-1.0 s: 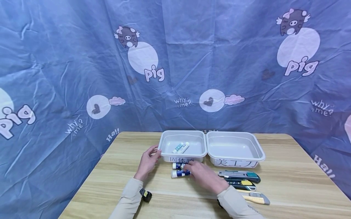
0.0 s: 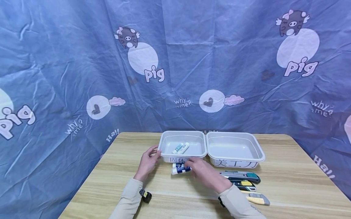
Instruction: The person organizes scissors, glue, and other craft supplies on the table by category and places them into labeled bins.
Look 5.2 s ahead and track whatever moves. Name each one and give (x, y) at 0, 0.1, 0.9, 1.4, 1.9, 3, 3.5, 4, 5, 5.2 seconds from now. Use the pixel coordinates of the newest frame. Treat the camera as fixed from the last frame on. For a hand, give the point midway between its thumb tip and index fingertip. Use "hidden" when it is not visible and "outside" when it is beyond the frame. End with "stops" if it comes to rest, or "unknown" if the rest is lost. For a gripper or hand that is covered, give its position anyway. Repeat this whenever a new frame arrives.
blue glue stick with white cap: (182, 170) (182, 170) (185, 162) (187, 160) (192, 153) (200, 151) (200, 151) (198, 151) hidden hidden
right hand: (192, 171) (193, 170) (196, 164) (199, 161) (204, 156) (211, 152) (211, 151) (215, 149) (205, 155) (201, 159)

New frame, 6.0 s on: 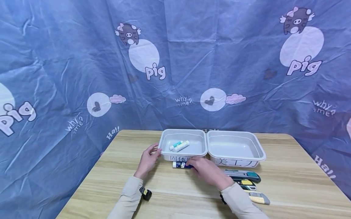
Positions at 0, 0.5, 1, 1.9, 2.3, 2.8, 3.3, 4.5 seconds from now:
blue glue stick with white cap: (183, 165) (183, 164) (182, 169) (183, 172) (181, 172) (181, 169) (181, 166) (188, 157)
right hand: (193, 169) (192, 170) (191, 173) (193, 176) (192, 173) (192, 170) (192, 169) (199, 160)

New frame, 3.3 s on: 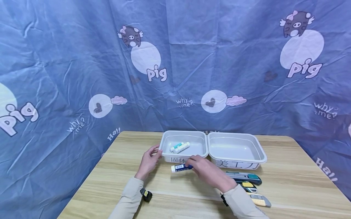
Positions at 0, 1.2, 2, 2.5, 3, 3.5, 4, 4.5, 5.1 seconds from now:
blue glue stick with white cap: (182, 167) (188, 159) (196, 153) (200, 151) (202, 151) (202, 151) (193, 150) stops
right hand: (192, 170) (200, 161) (207, 157) (211, 154) (212, 155) (212, 155) (211, 155) (214, 156) (232, 169)

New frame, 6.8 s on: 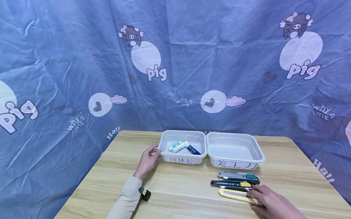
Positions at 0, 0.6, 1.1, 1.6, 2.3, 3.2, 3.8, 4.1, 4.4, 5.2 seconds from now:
yellow utility knife: (241, 196) (241, 198) (242, 200) (241, 198) (239, 189) (234, 173) (232, 160) (231, 153) (231, 149) (234, 145)
right hand: (253, 207) (254, 206) (254, 208) (253, 206) (253, 197) (247, 179) (245, 165) (244, 160) (242, 156) (245, 151)

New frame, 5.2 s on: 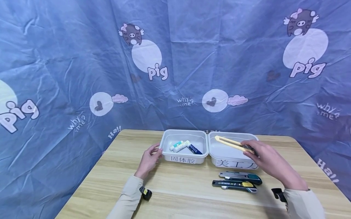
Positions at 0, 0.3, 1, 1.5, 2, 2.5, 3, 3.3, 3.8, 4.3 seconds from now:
yellow utility knife: (236, 145) (236, 146) (240, 146) (240, 147) (241, 148) (241, 156) (234, 155) stops
right hand: (247, 151) (248, 152) (252, 152) (253, 153) (253, 153) (253, 153) (253, 153) (251, 154) (250, 156) (251, 169)

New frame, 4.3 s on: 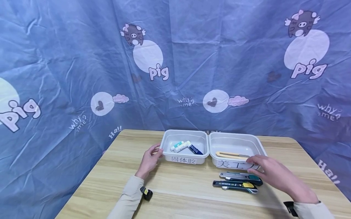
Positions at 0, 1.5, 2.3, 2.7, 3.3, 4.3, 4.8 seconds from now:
black utility knife with yellow slider: (235, 185) (235, 185) (234, 185) (235, 185) (234, 186) (231, 178) (228, 170)
right hand: (252, 169) (250, 194) (249, 192) (249, 193) (249, 193) (245, 184) (241, 176)

